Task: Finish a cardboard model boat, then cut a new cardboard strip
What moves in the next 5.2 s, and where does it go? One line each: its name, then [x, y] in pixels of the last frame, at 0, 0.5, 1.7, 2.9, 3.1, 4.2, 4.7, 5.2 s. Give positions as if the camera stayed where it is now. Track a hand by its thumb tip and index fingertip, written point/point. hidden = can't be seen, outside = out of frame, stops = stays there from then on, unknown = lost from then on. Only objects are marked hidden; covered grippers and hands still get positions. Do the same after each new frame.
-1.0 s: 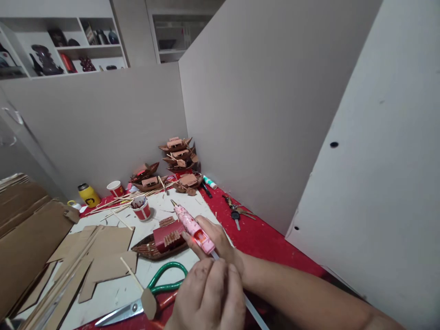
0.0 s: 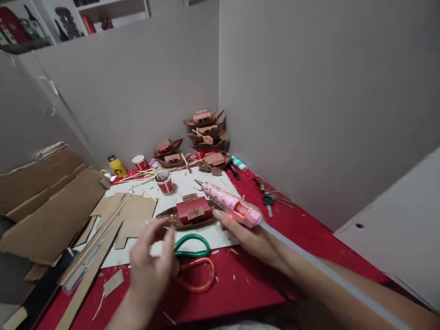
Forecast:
pink hot glue gun: [232, 204] [214, 223] [203, 226] [201, 230] [202, 229] [203, 235] [204, 236] [235, 189]
long translucent glue stick: [330, 273] [305, 262] [297, 252] [292, 252] [294, 253] [304, 268] [305, 268] [320, 251]
stick oar with cardboard blade: [163, 250] [162, 251] [170, 263] [171, 258] [171, 260] [171, 259] [170, 259] [159, 241]
left hand: [170, 231]/[168, 220] [159, 231]/[152, 244] [176, 230]/[174, 237] [174, 234]/[180, 233] [175, 236]/[181, 234] [175, 236]/[178, 238] [174, 235]/[179, 235] [159, 223]/[159, 209]
right hand: [215, 213]/[209, 209] [203, 235]/[194, 224] [197, 241]/[184, 229] [195, 244]/[181, 230] [195, 243]/[183, 231] [195, 250]/[187, 242] [196, 249]/[189, 243] [229, 200]/[232, 199]

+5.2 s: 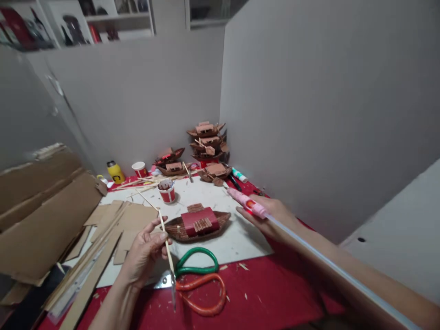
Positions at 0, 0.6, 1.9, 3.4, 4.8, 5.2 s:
pink hot glue gun: [246, 202] [247, 221] stops
long translucent glue stick: [337, 270] [242, 286] stops
stick oar with cardboard blade: [169, 257] [173, 250] [185, 238] [193, 238] stops
left hand: [169, 236]/[166, 221] [167, 238]/[152, 223] [177, 237]/[173, 223] [184, 234]/[187, 229] [182, 232]/[184, 229] [181, 234]/[183, 230]
right hand: [240, 213]/[241, 212] [233, 241]/[231, 234] [197, 247]/[204, 255] [200, 248]/[205, 252] [199, 247]/[200, 250] [199, 246]/[198, 249]

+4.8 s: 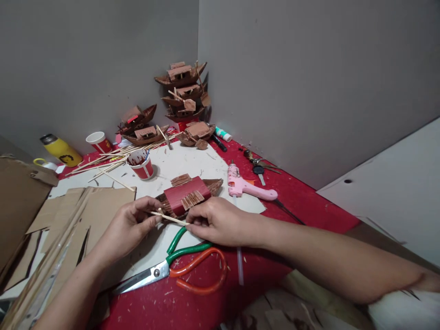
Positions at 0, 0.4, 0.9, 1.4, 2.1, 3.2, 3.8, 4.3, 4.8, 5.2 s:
stick oar with cardboard blade: [177, 221] [177, 221] [176, 221] [176, 221] [174, 220] [180, 225] [180, 225] [172, 226] [168, 218] [163, 219]
cardboard model boat with red roof: [186, 197] [185, 197] [185, 198] [184, 198] [184, 199] [184, 199] [179, 197] [174, 195] [171, 182] [167, 185]
left hand: [164, 216]/[166, 211] [164, 219]/[166, 212] [164, 219]/[165, 215] [163, 220]/[165, 216] [152, 215]/[153, 196] [111, 214]/[106, 204] [143, 223]/[138, 215] [140, 218]/[134, 211] [128, 212]/[120, 201] [126, 215]/[121, 199]
right hand: [189, 227]/[189, 229] [188, 226]/[187, 228] [185, 225]/[186, 227] [185, 226]/[185, 226] [185, 228]/[185, 227] [207, 179]/[204, 182] [218, 197]/[207, 186] [210, 206]/[203, 191] [212, 197]/[195, 175] [209, 195]/[191, 173]

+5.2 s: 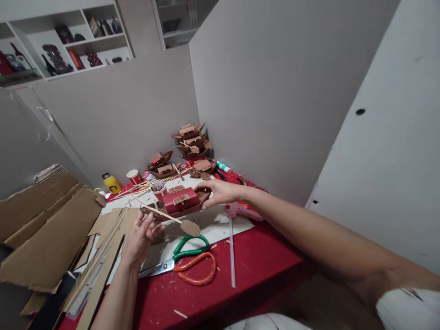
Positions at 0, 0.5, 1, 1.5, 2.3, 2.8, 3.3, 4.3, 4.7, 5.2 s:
stick oar with cardboard blade: [173, 218] [166, 217] [135, 207] [129, 205] [119, 204] stops
cardboard model boat with red roof: [179, 203] [171, 201] [137, 192] [132, 192] [120, 193] [124, 195] stops
thin blue paintbrush: hidden hidden hidden [251, 184] [177, 176] [163, 183] [167, 174] [160, 181] [161, 182] [162, 186]
left hand: [154, 215]/[151, 207] [144, 217]/[142, 203] [119, 214]/[117, 205] [115, 211]/[115, 208] [104, 215]/[100, 212] [104, 218]/[100, 211] [103, 219]/[106, 214] [103, 219]/[100, 214] stops
right hand: [204, 209]/[194, 194] [200, 198]/[191, 181] [238, 188]/[234, 186] [251, 188]/[250, 188] [181, 185]/[177, 179] [160, 184]/[160, 188] [165, 174]/[166, 175] [172, 172]/[168, 175] [174, 172]/[170, 176] [174, 177]/[170, 180]

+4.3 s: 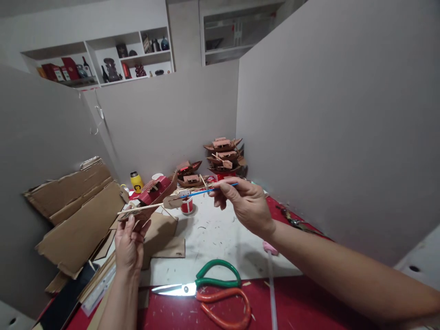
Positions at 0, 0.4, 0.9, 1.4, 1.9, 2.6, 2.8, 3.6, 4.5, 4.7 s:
thin blue paintbrush: [204, 192] [204, 193] [204, 197] [203, 198] [209, 196] [215, 196] [215, 192] [206, 198] [220, 196] [221, 196]
right hand: [222, 184]/[214, 187] [223, 185]/[215, 188] [222, 191]/[214, 193] [219, 193]/[212, 195] [227, 192]/[219, 193] [233, 191]/[225, 192] [233, 190]/[225, 191] [223, 196]/[215, 195] [239, 191]/[231, 192] [241, 191]/[233, 193]

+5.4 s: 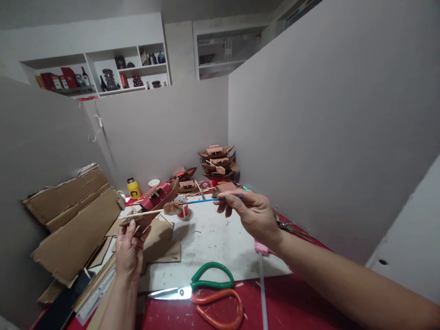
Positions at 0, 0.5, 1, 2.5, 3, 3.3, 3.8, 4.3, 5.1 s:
stick oar with cardboard blade: [155, 212] [155, 212] [155, 211] [147, 210] [145, 209] [145, 209] [150, 210] stops
cardboard model boat with red roof: [155, 200] [155, 200] [156, 201] [145, 202] [145, 201] [145, 201] [149, 201] stops
thin blue paintbrush: [209, 201] [205, 208] [207, 204] [188, 194] [188, 194] [196, 187] [207, 186] [204, 193] [199, 196]
left hand: [135, 221]/[133, 215] [135, 221]/[133, 215] [135, 221]/[133, 214] [129, 221]/[126, 219] [128, 221]/[125, 220] [128, 220]/[125, 218] [133, 221]/[130, 219] stops
right hand: [228, 197]/[220, 198] [221, 202]/[214, 205] [224, 199]/[217, 201] [186, 192]/[189, 198] [189, 189]/[189, 195] [195, 188]/[196, 193] [221, 178]/[220, 183] [217, 183]/[214, 188] [212, 188]/[208, 192]

